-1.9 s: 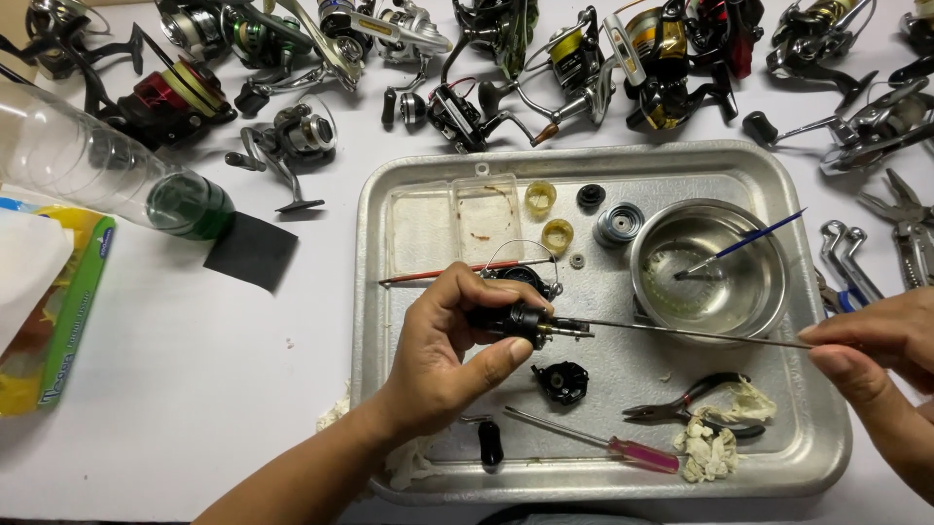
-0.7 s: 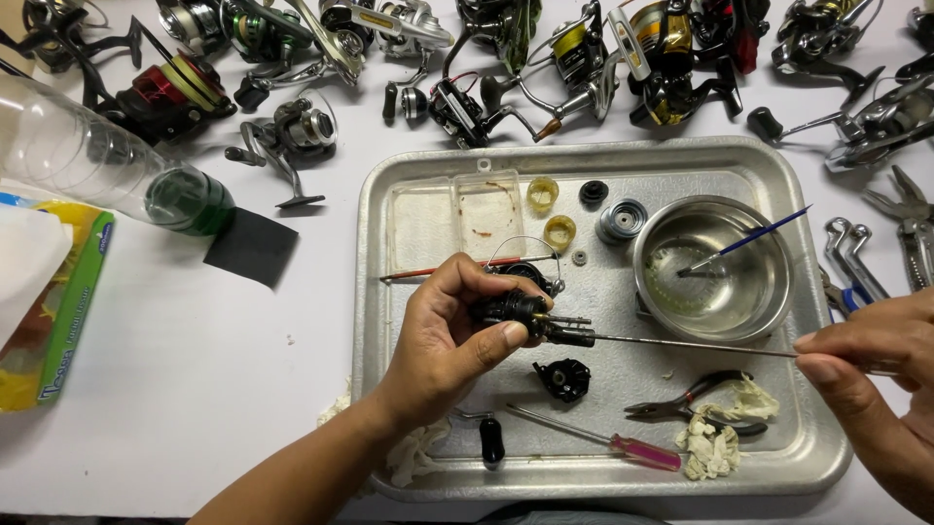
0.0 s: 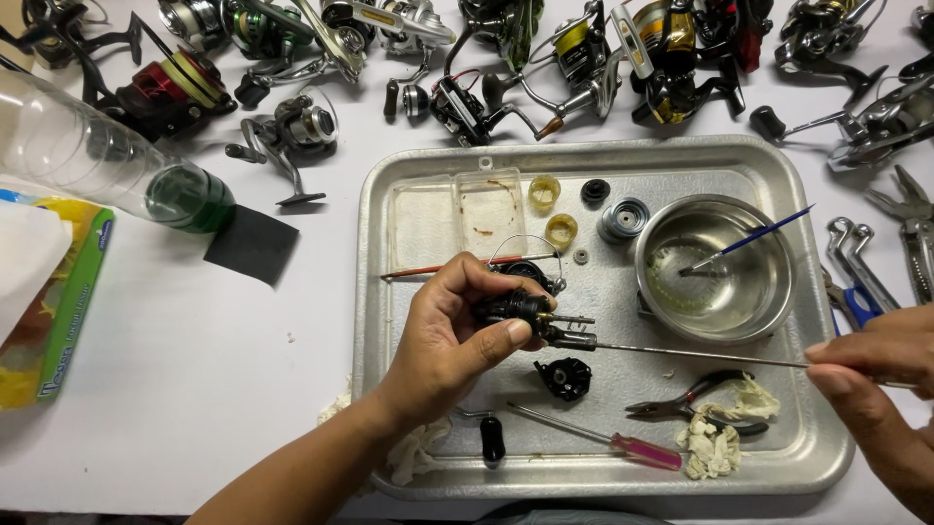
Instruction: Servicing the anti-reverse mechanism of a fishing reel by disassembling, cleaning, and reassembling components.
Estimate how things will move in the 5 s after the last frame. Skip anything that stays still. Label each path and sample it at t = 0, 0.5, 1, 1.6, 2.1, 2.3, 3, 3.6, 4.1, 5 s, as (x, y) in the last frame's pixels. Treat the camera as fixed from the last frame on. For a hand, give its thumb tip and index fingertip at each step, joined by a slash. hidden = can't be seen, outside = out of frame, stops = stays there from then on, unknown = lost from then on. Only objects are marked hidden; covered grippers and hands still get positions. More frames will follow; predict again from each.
black fishing reel body: (517, 312) (518, 312) (517, 310) (517, 311) (508, 315) (503, 316) (503, 320) (504, 325) (509, 336) (510, 335)
long thin screwdriver: (759, 362) (745, 355) (746, 351) (741, 356) (735, 347) (735, 347) (734, 354) (746, 363) stops
left hand: (524, 333)/(506, 300) (523, 332)/(506, 300) (522, 332)/(507, 299) (530, 329)/(514, 300) (528, 325)/(517, 300) (524, 320)/(513, 298) (524, 318)/(515, 302) (525, 326)/(523, 301) (531, 335)/(541, 320) (529, 336)/(541, 315)
right hand: (827, 372)/(819, 353) (828, 367)/(820, 349) (824, 367)/(814, 346) (809, 382)/(798, 342) (791, 376)/(801, 339) (797, 374)/(789, 346) (777, 384)/(782, 341) (808, 381)/(791, 347) (812, 377)/(804, 339) (812, 392)/(812, 352)

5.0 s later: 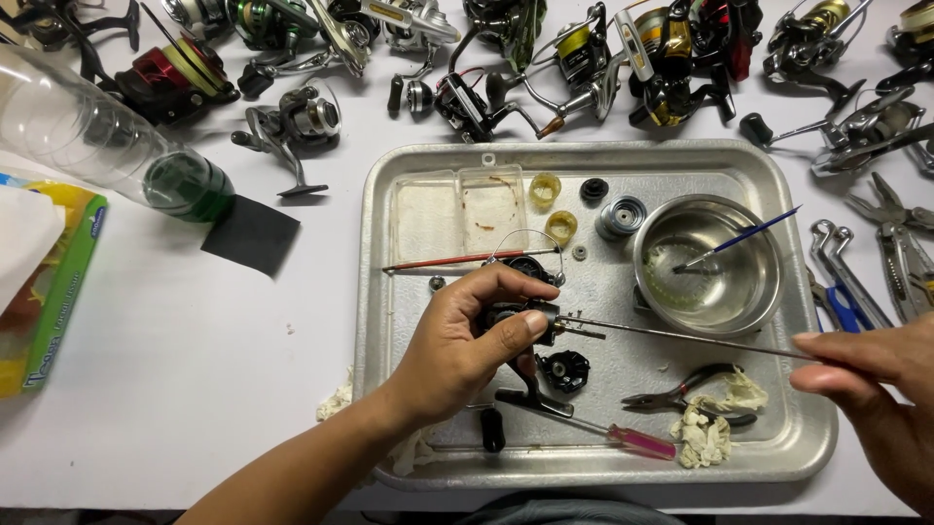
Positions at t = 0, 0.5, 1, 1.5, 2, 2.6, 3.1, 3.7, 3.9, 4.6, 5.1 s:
black fishing reel body: (522, 321) (525, 320) (525, 320) (530, 327) (529, 326) (528, 326) (526, 326) (523, 340) (521, 340) (523, 326) (524, 326)
long thin screwdriver: (744, 347) (749, 344) (755, 337) (750, 361) (748, 359) (749, 360) (740, 351) (720, 367) (713, 369) (730, 360) (728, 359)
left hand: (542, 321)/(552, 302) (548, 332)/(557, 302) (542, 321)/(554, 298) (545, 342)/(552, 311) (546, 341)/(552, 309) (545, 343)/(552, 308) (546, 341)/(553, 306) (544, 353)/(552, 320) (540, 350)/(551, 319) (542, 325)/(551, 306) (544, 326)/(551, 309)
right hand: (805, 380)/(804, 342) (826, 366)/(803, 354) (850, 360)/(842, 334) (846, 387)/(845, 357) (849, 384)/(843, 357) (845, 379)/(827, 357) (819, 378)/(797, 365) (766, 384)/(753, 354) (758, 391)/(743, 362) (785, 366)/(770, 339) (781, 365)/(769, 341)

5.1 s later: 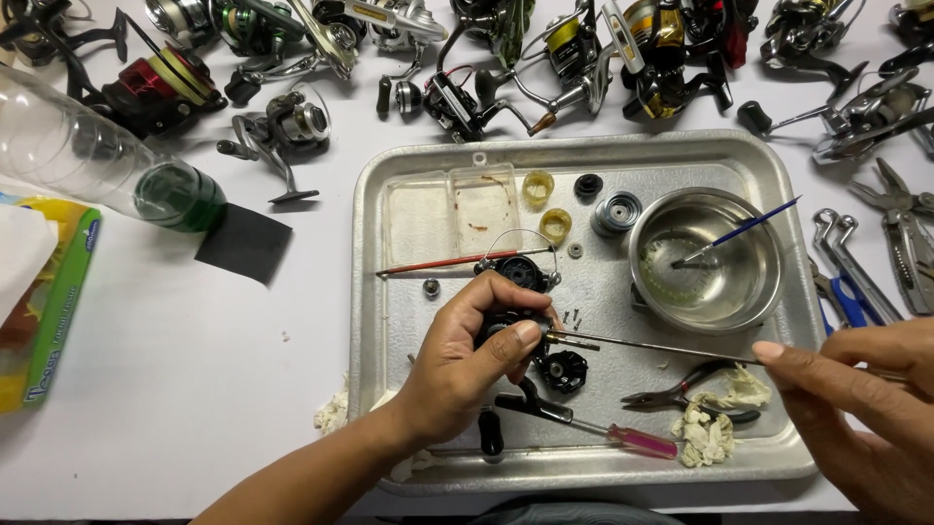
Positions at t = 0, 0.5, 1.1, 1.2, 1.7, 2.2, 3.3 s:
black fishing reel body: (514, 330) (516, 338) (519, 331) (519, 332) (519, 335) (521, 335) (449, 264)
long thin screwdriver: (725, 357) (720, 367) (740, 367) (733, 374) (724, 369) (722, 377) (709, 364)
left hand: (533, 329)/(542, 312) (539, 335)/(548, 320) (536, 321)/(543, 312) (531, 318)/(540, 311) (533, 323)/(542, 315) (536, 322)/(544, 313) (431, 249)/(451, 229)
right hand: (780, 362)/(766, 338) (793, 379)/(756, 357) (791, 376)/(777, 346) (781, 376)/(762, 349) (772, 371)/(750, 345) (815, 383)/(751, 355) (753, 374)/(728, 358)

